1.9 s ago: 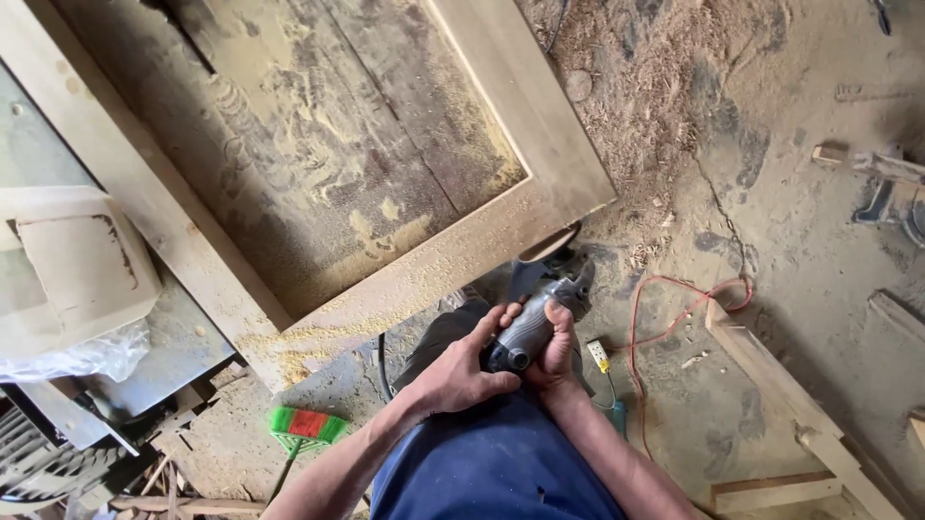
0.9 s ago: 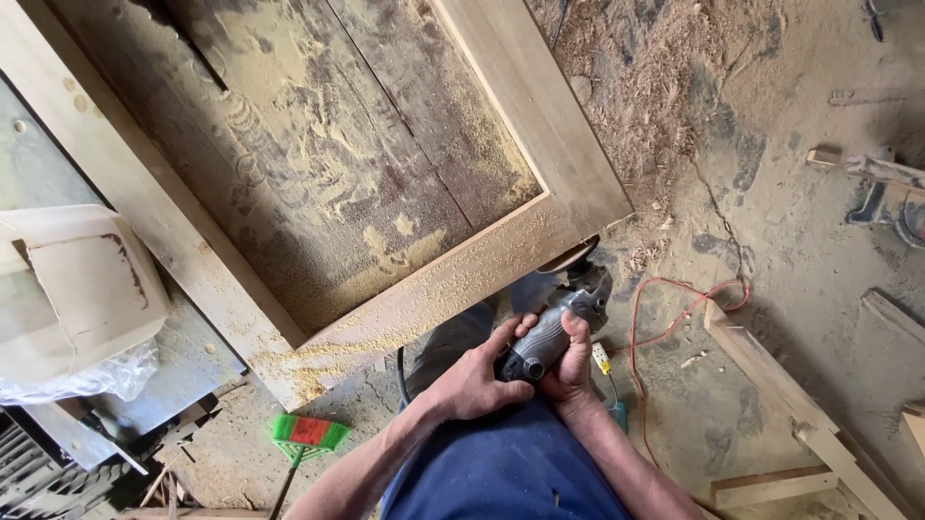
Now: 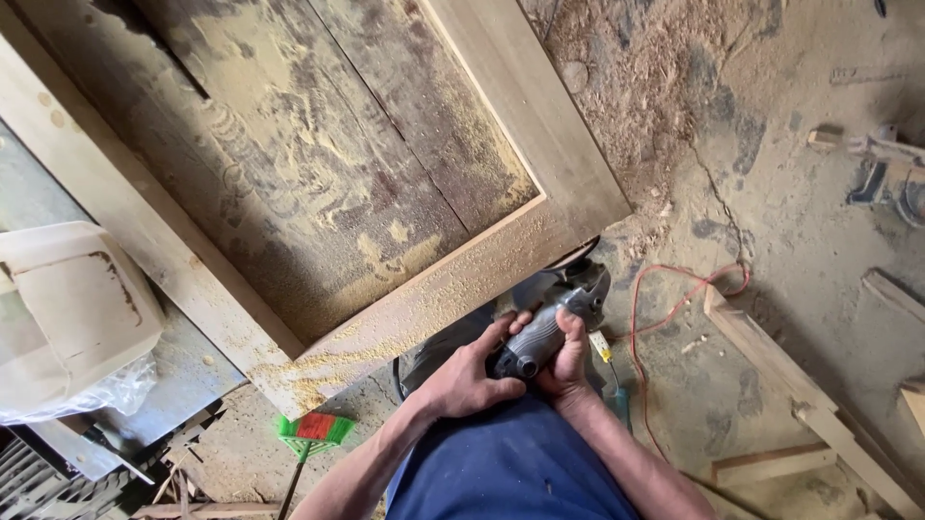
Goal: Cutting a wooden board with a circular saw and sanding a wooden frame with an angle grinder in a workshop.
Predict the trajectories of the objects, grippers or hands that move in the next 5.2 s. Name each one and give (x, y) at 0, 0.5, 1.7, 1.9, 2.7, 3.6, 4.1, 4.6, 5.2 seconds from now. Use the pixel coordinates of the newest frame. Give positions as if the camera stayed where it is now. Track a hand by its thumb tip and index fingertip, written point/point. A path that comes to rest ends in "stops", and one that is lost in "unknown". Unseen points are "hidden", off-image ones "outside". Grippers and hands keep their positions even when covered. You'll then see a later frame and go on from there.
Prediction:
grey angle grinder: (551, 326) (560, 323) (542, 328) (549, 332) (536, 333) (544, 326) (545, 323) (551, 331) (532, 332)
round brown sanding disc: (571, 254) (577, 248) (562, 257) (567, 257) (556, 260) (565, 255) (570, 251) (567, 258) (542, 262)
left hand: (525, 393)/(517, 315) (538, 391)/(530, 309) (522, 398)/(514, 314) (526, 406)/(518, 321) (514, 404)/(507, 320) (523, 397)/(515, 314) (524, 390)/(518, 308) (532, 403)/(522, 323) (511, 403)/(500, 324)
right hand: (566, 310)/(529, 319) (576, 307)/(537, 315) (555, 314)/(526, 319) (561, 320)/(533, 318) (550, 320)/(521, 319) (559, 314)/(522, 320) (556, 311)/(531, 311) (562, 317)/(538, 319) (533, 316)/(508, 325)

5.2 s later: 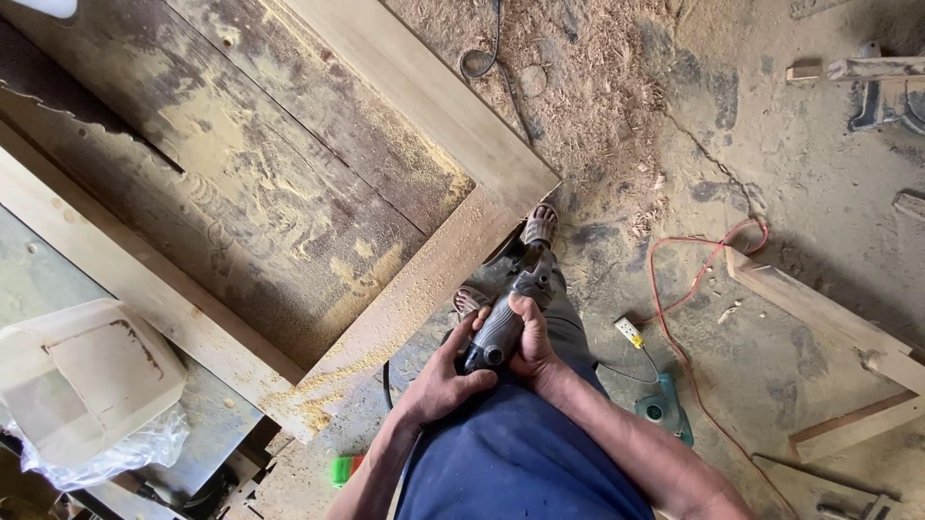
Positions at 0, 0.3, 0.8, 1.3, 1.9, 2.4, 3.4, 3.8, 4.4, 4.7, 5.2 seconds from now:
grey angle grinder: (509, 311) (509, 310) (515, 306) (522, 303) (510, 313) (511, 311) (510, 310) (507, 314) (535, 293) (545, 289) (543, 287)
round brown sanding disc: (504, 243) (508, 241) (518, 234) (522, 231) (507, 241) (509, 240) (511, 235) (509, 236) (541, 206) (550, 207) (550, 211)
left hand: (495, 379)/(477, 309) (496, 377)/(481, 304) (500, 372)/(486, 298) (509, 373)/(491, 300) (504, 378)/(484, 305) (502, 378)/(484, 301) (503, 375)/(486, 302) (500, 380)/(484, 301) (526, 357)/(512, 277) (520, 358)/(508, 282) (514, 351)/(506, 278)
right hand: (509, 296)/(489, 310) (515, 297)/(492, 310) (519, 295)/(502, 301) (523, 290)/(503, 299) (515, 296)/(485, 309) (514, 296)/(495, 300) (508, 293)/(492, 297) (507, 295)/(488, 301) (542, 273)/(522, 275) (554, 280)/(532, 277) (555, 280)/(532, 281)

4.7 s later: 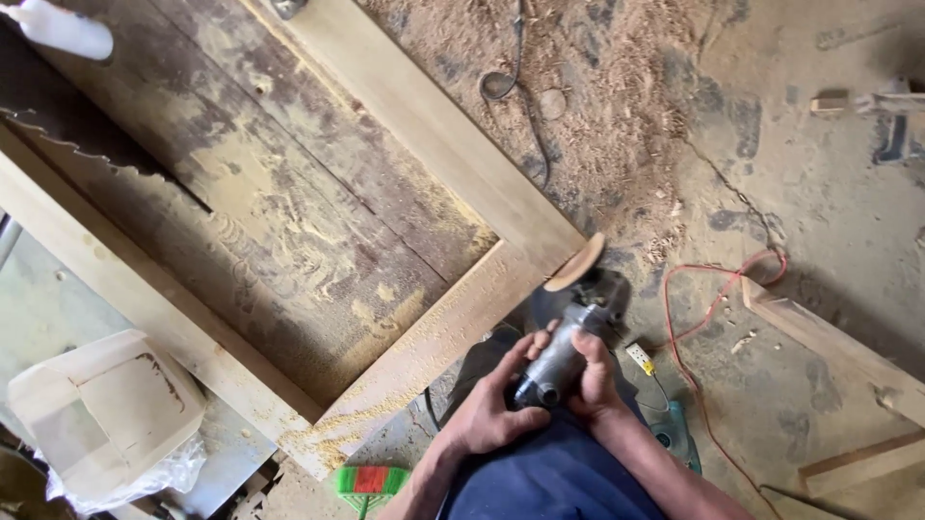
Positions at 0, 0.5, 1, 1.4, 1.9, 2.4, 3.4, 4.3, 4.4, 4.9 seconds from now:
grey angle grinder: (568, 344) (570, 346) (567, 344) (556, 338) (567, 347) (610, 415) (587, 323) (495, 429) (456, 436) (366, 315)
round brown sanding disc: (575, 261) (575, 265) (572, 267) (563, 259) (576, 263) (662, 333) (583, 248) (485, 359) (479, 380) (380, 247)
left hand: (542, 417)/(531, 334) (537, 412)/(529, 330) (543, 409)/(536, 331) (550, 397)/(537, 320) (552, 420)/(536, 336) (525, 507)/(535, 480) (555, 412)/(540, 334) (488, 500)/(438, 404) (462, 490)/(396, 432) (375, 378)/(340, 319)
right hand: (578, 336)/(554, 328) (578, 334)/(554, 330) (576, 332)/(552, 330) (567, 321)/(533, 334) (581, 338)/(556, 329) (643, 426)/(599, 393) (598, 301)/(572, 303) (494, 473)/(456, 427) (460, 483)/(424, 412) (358, 227)/(358, 219)

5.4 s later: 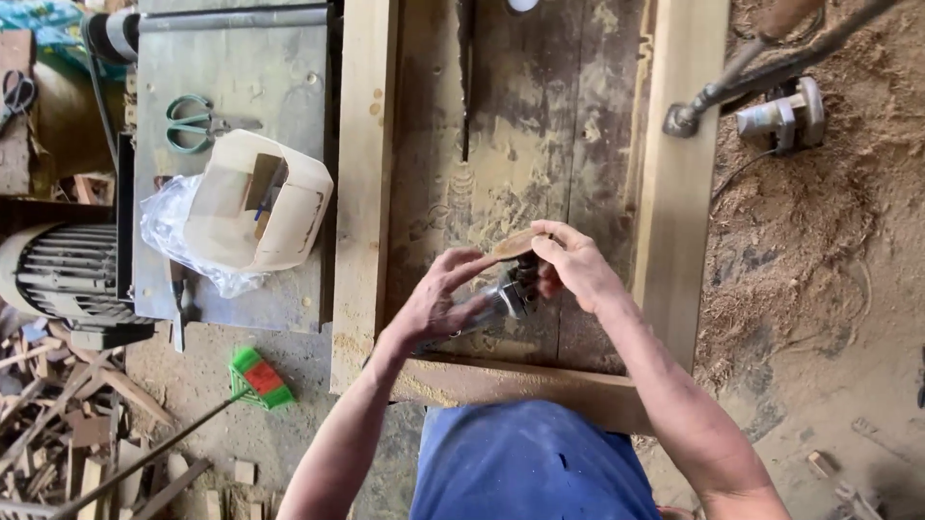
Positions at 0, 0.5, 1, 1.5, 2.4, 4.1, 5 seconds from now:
grey angle grinder: (487, 303) (481, 294) (478, 293) (480, 291) (494, 305) (555, 459) outside
round brown sanding disc: (517, 243) (518, 230) (517, 226) (516, 218) (534, 252) (327, 288) (327, 288)
left hand: (488, 300)/(497, 258) (505, 241)/(509, 238) (508, 233)/(510, 242) (506, 223)/(501, 226) (557, 229)/(541, 249) (504, 498)/(518, 423) (481, 517)/(501, 450)
right hand: (536, 238)/(532, 227) (530, 235)/(527, 225) (512, 238)/(518, 229) (513, 213)/(530, 218) (511, 287)/(512, 274) (620, 478)/(593, 407) outside

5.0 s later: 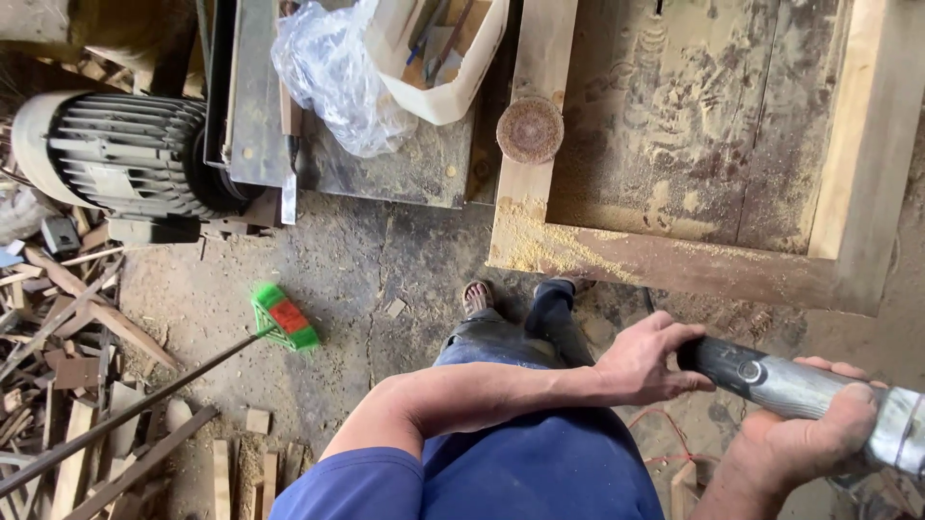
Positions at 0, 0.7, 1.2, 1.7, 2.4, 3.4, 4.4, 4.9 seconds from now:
grey angle grinder: (817, 397) (805, 441) (806, 455) (815, 463) (808, 463) (687, 331) (694, 327) (692, 324)
round brown sanding disc: (529, 131) (616, 225) (549, 257) (641, 223) (705, 264) (655, 265) (649, 264) (646, 265)
left hand: (706, 388)/(703, 328) (599, 257)/(612, 250) (520, 262)/(519, 271) (629, 249)/(631, 249) (677, 229)/(666, 233) (625, 271)/(661, 246) (624, 271)/(658, 238) (623, 270)/(656, 241)
right hand: (850, 392)/(862, 387) (765, 423)/(794, 426) (775, 433)/(794, 432) (790, 441)/(797, 445) (783, 446)/(823, 438) (675, 370)/(710, 353) (685, 368)/(723, 350) (681, 363)/(720, 345)

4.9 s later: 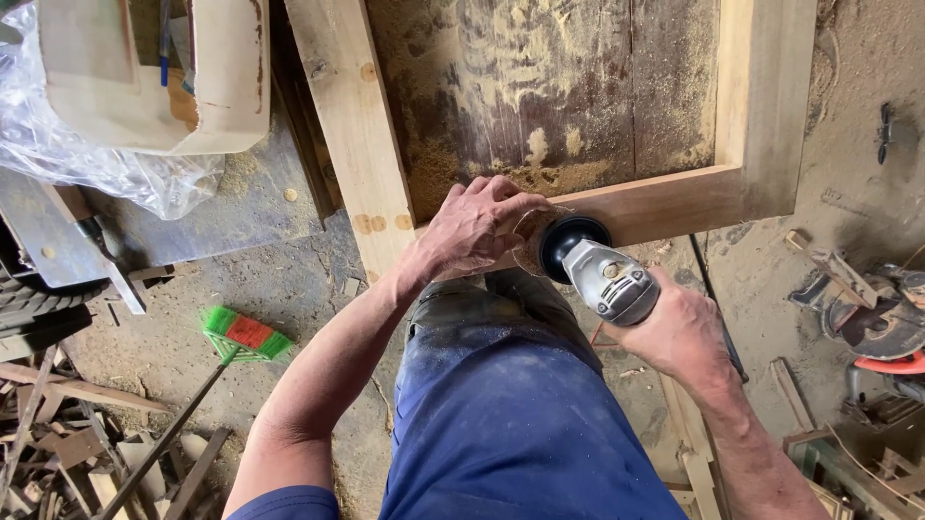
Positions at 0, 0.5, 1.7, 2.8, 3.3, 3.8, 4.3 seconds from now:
grey angle grinder: (606, 279) (602, 286) (602, 294) (614, 286) (651, 292) (736, 346) (719, 320)
round brown sanding disc: (538, 240) (537, 239) (530, 252) (536, 251) (544, 245) (553, 232) (499, 90)
left hand: (521, 243)/(546, 201) (521, 242)/(546, 200) (522, 233)/(548, 207) (521, 231)/(542, 223) (523, 233)/(545, 217) (528, 220)/(547, 208) (486, 131)/(499, 105)
right hand: (601, 326)/(639, 291) (598, 330)/(634, 295) (595, 339)/(630, 305) (607, 332)/(642, 299) (620, 345)/(654, 310) (735, 373)/(703, 329) (696, 336)/(695, 302)

